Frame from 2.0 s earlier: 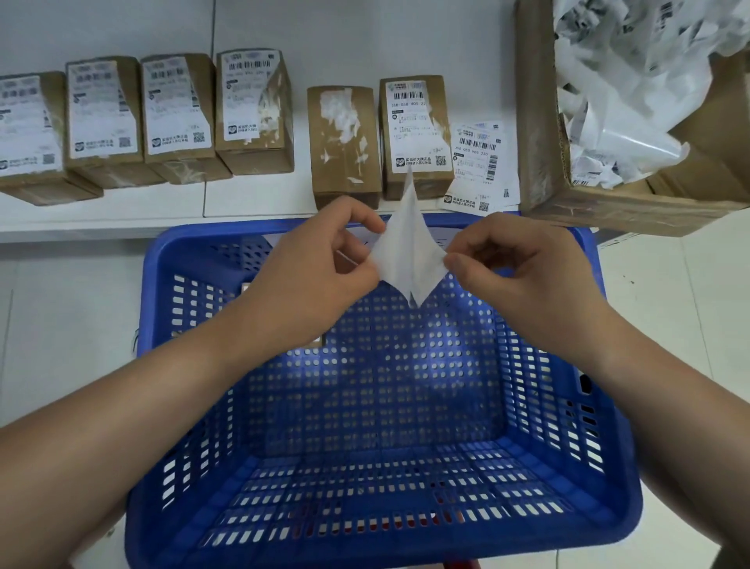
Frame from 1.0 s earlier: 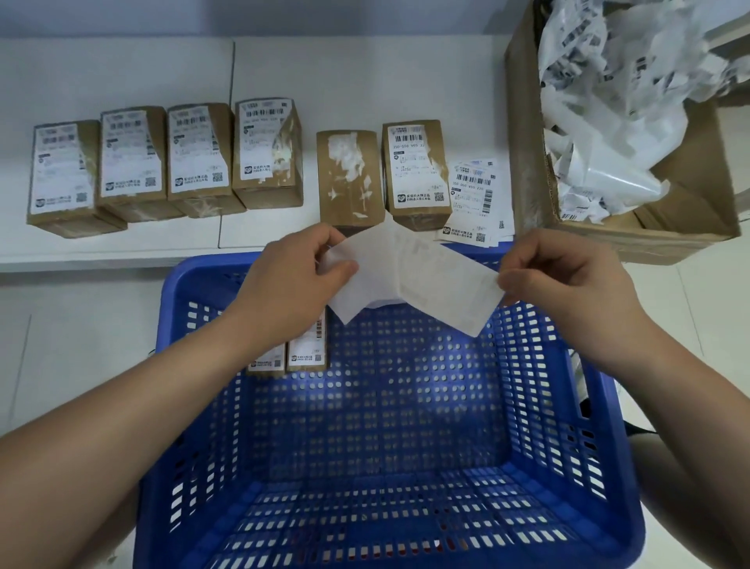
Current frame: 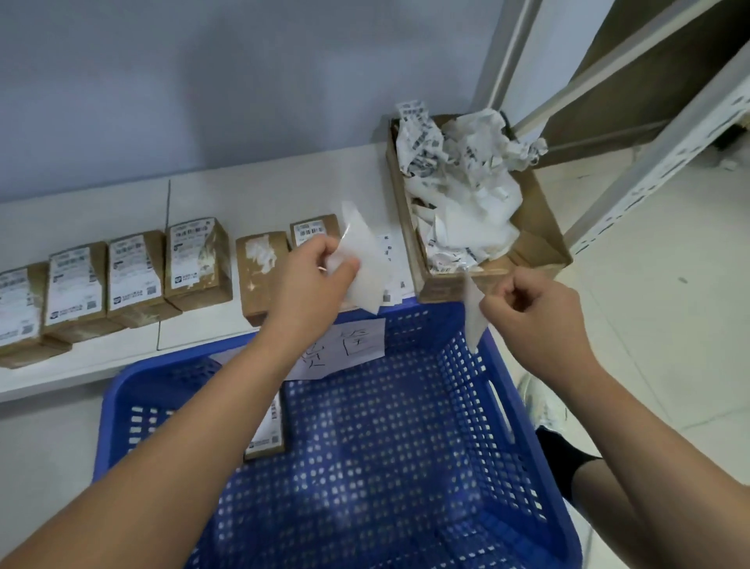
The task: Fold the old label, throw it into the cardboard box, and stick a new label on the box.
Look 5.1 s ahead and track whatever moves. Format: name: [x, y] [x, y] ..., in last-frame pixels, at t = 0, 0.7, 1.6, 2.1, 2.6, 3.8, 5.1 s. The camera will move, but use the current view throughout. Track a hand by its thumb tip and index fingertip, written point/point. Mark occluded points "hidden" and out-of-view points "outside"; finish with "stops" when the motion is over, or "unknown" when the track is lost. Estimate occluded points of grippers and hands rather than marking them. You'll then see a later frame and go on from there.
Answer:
white shipping label: [473, 312] [426, 343] [308, 337] [294, 338] [301, 336] [316, 334] [339, 314]
white label backing paper: [362, 260] [457, 221] [444, 225] stops
left hand: [354, 256]/[352, 260] [449, 201]/[442, 198] [291, 351]/[301, 366] [279, 358]/[285, 359] [277, 348]/[281, 348] [251, 305]/[224, 292] [286, 270]/[229, 244]
right hand: [490, 303]/[500, 314] [435, 337]/[448, 342] [341, 357]/[351, 365] [306, 389]/[316, 394] [328, 340]/[321, 318] [336, 328]/[324, 305] [360, 308]/[352, 290]

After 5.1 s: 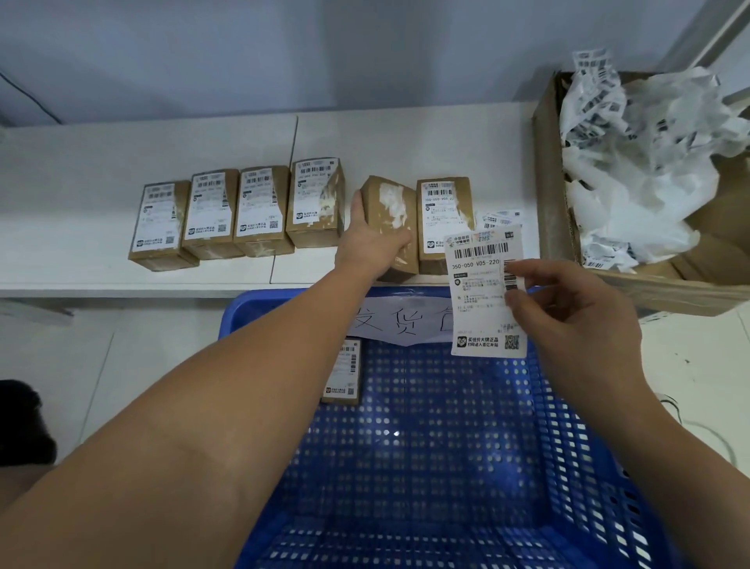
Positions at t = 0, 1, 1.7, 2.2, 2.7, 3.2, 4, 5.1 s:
white shipping label: [487, 292] [438, 289] [428, 297] [437, 295] [436, 298] [438, 296] [437, 297] [432, 301]
small cardboard box with label residue: [389, 226] [398, 289] [404, 292] [414, 294] [414, 298] stops
left hand: [411, 230]/[357, 191] [372, 261]/[357, 219] [379, 268]/[358, 221] [391, 277]/[369, 225] [398, 281]/[377, 229] [397, 278]/[375, 229] [396, 279]/[376, 232] [403, 285]/[382, 235]
right hand: [515, 290]/[512, 268] [466, 303]/[467, 279] [452, 311]/[459, 282] [462, 307]/[465, 274] [460, 310]/[463, 276] [460, 309]/[465, 277] [461, 308]/[463, 276] [453, 308]/[458, 284]

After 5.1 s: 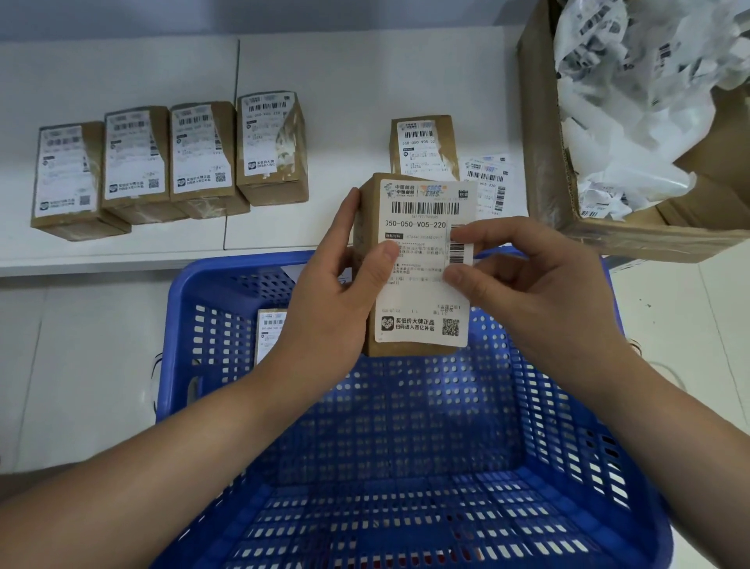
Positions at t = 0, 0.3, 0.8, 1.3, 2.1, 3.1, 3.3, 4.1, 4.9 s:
white shipping label: [424, 263] [428, 270] [435, 270] [433, 274] [442, 304] [439, 328] [437, 328] [420, 279] [427, 290]
small cardboard box with label residue: [408, 265] [414, 270] [421, 270] [424, 274] [436, 303] [433, 325] [431, 324] [418, 282] [424, 293]
left hand: [389, 245]/[359, 182] [394, 254]/[363, 182] [403, 261]/[368, 180] [406, 260]/[375, 179] [429, 273]/[405, 198] [442, 304]/[427, 219] [440, 303]/[426, 216] [401, 244]/[394, 185] [409, 257]/[389, 196]
right hand: [451, 271]/[456, 241] [447, 261]/[471, 258] [442, 259]/[521, 256] [436, 262]/[507, 244] [437, 262]/[465, 219] [439, 252]/[476, 263] [458, 240]/[484, 267] [475, 225]/[462, 202] [414, 301]/[456, 231]

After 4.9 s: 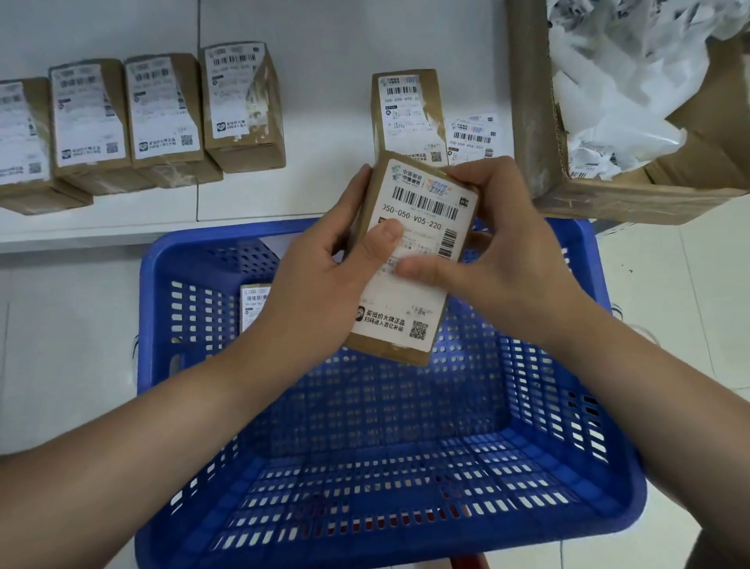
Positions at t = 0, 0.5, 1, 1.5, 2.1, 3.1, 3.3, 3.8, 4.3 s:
white shipping label: [412, 255] [392, 218] [422, 206] [409, 199] [417, 222] [442, 291] [410, 306] [366, 314] [339, 302]
small cardboard box with label residue: [410, 258] [390, 221] [415, 210] [405, 204] [415, 228] [426, 310] [398, 317] [365, 321] [341, 307]
left hand: [394, 220]/[370, 155] [377, 195]/[348, 133] [420, 306]/[352, 128] [432, 297]/[350, 119] [407, 314]/[398, 150] [372, 342]/[366, 239] [328, 271]/[330, 231] [325, 232]/[334, 204] [324, 228]/[333, 202]
right hand: [399, 266]/[442, 191] [419, 232]/[446, 135] [432, 225]/[472, 113] [417, 245]/[465, 113] [460, 202]/[484, 166] [398, 336]/[451, 235] [374, 345]/[426, 261] [338, 341]/[381, 305] [319, 315]/[360, 296]

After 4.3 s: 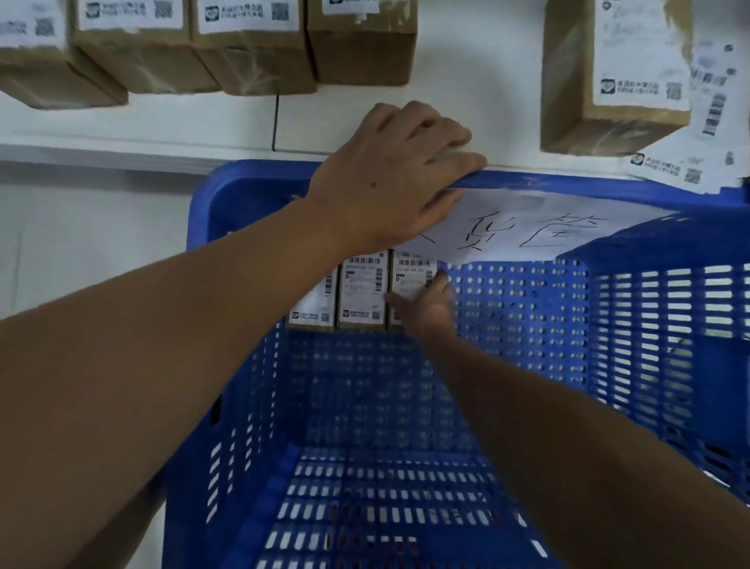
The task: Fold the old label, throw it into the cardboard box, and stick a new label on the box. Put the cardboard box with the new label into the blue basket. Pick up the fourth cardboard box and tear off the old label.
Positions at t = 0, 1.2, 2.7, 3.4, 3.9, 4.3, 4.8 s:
white shipping label: [412, 282] [489, 338] stops
small cardboard box with label residue: [412, 287] [502, 350] stops
small cardboard box with old label: [616, 70] [623, 48] [643, 218] [613, 135] [607, 138] [634, 115] [639, 119]
left hand: [452, 185]/[467, 148] [503, 191]/[504, 107] outside outside outside unknown
right hand: [385, 293]/[433, 276] [641, 120]/[734, 18] [714, 417]/outside outside [685, 310]/[740, 151] outside outside

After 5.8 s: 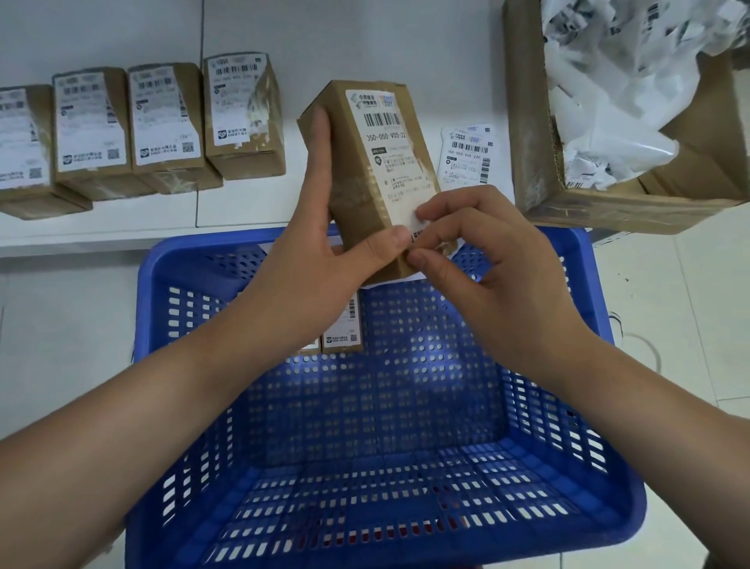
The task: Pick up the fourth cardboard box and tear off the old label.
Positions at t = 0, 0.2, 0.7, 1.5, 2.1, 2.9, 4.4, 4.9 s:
small cardboard box with old label: [374, 182] [375, 184] [380, 180] [383, 191] [376, 185] [396, 191] [410, 225] [414, 227]
left hand: [401, 226]/[311, 96] [393, 243]/[314, 105] [396, 246]/[333, 95] [417, 263]/[356, 102] [406, 257]/[347, 103] [419, 270]/[374, 109] [423, 296]/[395, 150] [427, 294]/[383, 146]
right hand: [419, 253]/[419, 249] [418, 253]/[419, 251] [431, 239]/[431, 237] [413, 254]/[418, 255] [415, 241]/[414, 230] [431, 237]/[439, 241] [427, 215]/[446, 219] [441, 203]/[464, 211]

